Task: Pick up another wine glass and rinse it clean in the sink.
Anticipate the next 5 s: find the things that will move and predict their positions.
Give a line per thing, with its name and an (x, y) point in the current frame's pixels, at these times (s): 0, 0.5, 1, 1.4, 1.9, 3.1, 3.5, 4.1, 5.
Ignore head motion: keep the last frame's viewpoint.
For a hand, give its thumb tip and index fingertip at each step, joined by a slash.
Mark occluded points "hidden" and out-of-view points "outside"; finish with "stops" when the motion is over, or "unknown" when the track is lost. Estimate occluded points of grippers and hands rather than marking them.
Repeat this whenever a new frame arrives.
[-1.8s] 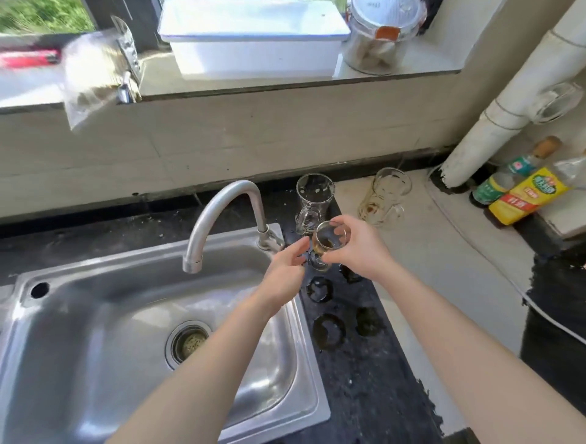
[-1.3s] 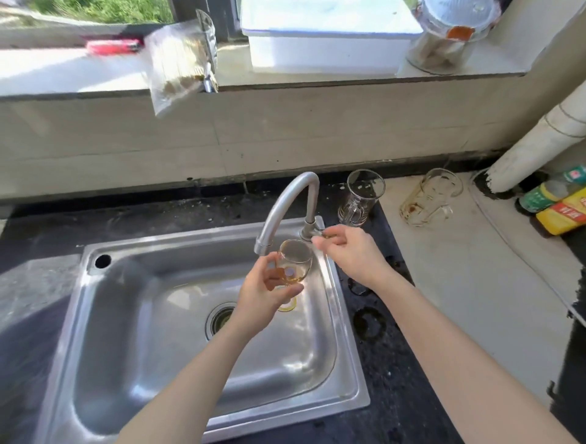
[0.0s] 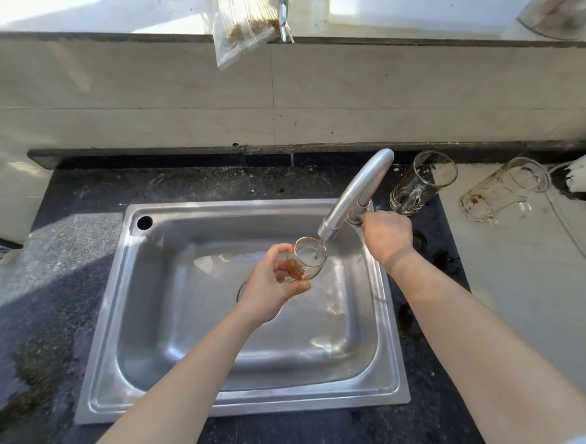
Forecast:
small stemmed wine glass: (305, 262) (309, 263) (305, 261) (308, 273) (310, 289) (312, 262) (314, 260) (313, 264) (310, 262)
left hand: (308, 286)/(297, 253) (317, 287)/(304, 255) (302, 290)/(298, 260) (273, 301)/(292, 268) (283, 301)/(305, 290) (281, 305)/(309, 273) (284, 300)/(307, 264) (288, 292)/(311, 279) (299, 281)/(311, 285)
right hand: (375, 222)/(369, 219) (344, 249)/(340, 237) (296, 258)/(308, 253) (294, 268)/(308, 268) (297, 263)/(309, 275) (294, 273)/(305, 246) (301, 269)/(308, 255) (301, 260)/(311, 258) (319, 225)/(316, 239)

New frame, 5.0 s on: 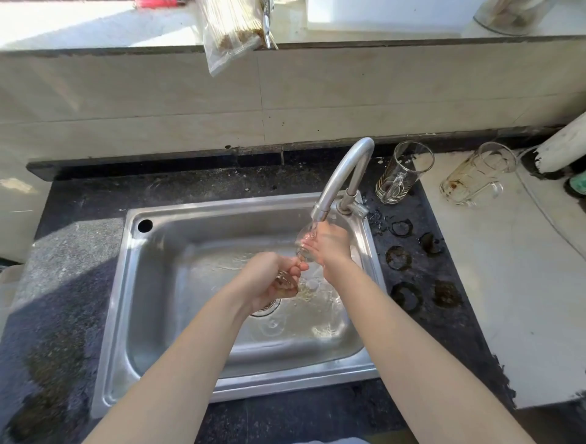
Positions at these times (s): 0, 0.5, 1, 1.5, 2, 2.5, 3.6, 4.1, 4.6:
small stemmed wine glass: (305, 250) (298, 248) (302, 244) (296, 239) (294, 247) (298, 246) (330, 270) (322, 264) (326, 265)
left hand: (296, 266)/(308, 268) (292, 264)/(304, 264) (293, 262)/(303, 260) (284, 252)/(293, 268) (286, 268)/(293, 261) (290, 254)/(297, 263) (315, 219)/(325, 226) (323, 214)/(310, 216) (318, 207)/(317, 215)
right hand: (311, 215)/(309, 228) (292, 222)/(302, 221) (301, 215)/(301, 217) (283, 227)/(304, 229) (284, 218)/(312, 233) (290, 221)/(296, 229) (337, 252)/(320, 274) (339, 245)/(323, 262) (334, 251)/(319, 273)

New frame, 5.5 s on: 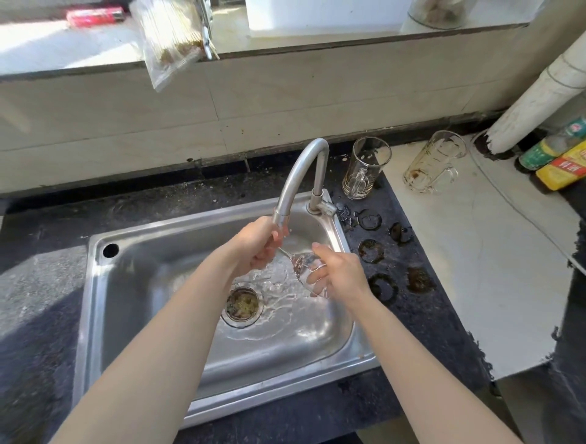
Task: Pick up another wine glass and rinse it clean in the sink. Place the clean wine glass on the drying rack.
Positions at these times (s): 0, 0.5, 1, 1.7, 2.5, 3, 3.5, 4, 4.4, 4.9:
small stemmed wine glass: (305, 267) (271, 243) (256, 252) (268, 259) (279, 235) (291, 280) (308, 350) outside hidden hidden
left hand: (279, 234)/(283, 236) (264, 251)/(266, 270) (256, 254)/(250, 279) (260, 269)/(266, 284) (279, 258)/(289, 261) (282, 280)/(292, 291) (292, 336)/(295, 345) outside outside unknown
right hand: (313, 244)/(310, 261) (279, 214)/(279, 215) (252, 227)/(264, 230) (289, 240)/(295, 248) (337, 205)/(333, 199) (294, 248)/(300, 265) (306, 290)/(306, 296) outside outside unknown

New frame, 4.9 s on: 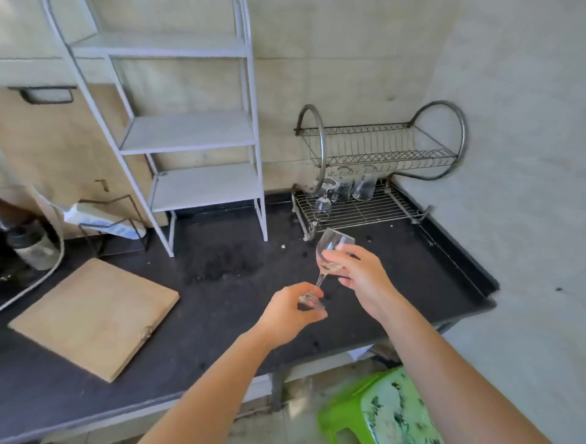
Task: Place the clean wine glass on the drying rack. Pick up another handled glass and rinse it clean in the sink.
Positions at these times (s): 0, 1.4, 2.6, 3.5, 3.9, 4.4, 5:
small stemmed wine glass: (330, 259) (352, 185) (346, 192) hidden hidden hidden hidden
left hand: (324, 315)/(323, 299) (318, 216)/(322, 216) (207, 280)/(210, 274) unknown
right hand: (323, 252)/(329, 248) (353, 194)/(350, 196) (242, 273)/(240, 271) outside unknown

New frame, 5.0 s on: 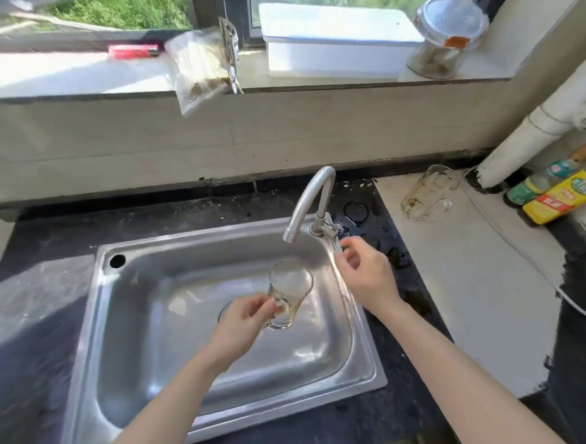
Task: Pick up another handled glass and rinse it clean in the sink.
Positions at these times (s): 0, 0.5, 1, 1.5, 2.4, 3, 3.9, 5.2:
flared glass mug with handle: (287, 293) (271, 281) (274, 282) (274, 282) (277, 287) (284, 290) (280, 290) (269, 270)
left hand: (274, 300)/(278, 314) (258, 284)/(261, 299) (262, 288)/(267, 302) (260, 288)/(269, 299) (255, 282)/(253, 300) (259, 283)/(263, 299) (257, 281)/(257, 297) (247, 260)/(242, 265)
right hand: (335, 252)/(337, 244) (336, 225)/(335, 224) (335, 231)/(329, 231) (306, 284)/(306, 261) (268, 300)/(276, 271) (273, 302)/(279, 276) (269, 300)/(280, 278) (271, 246)/(272, 247)

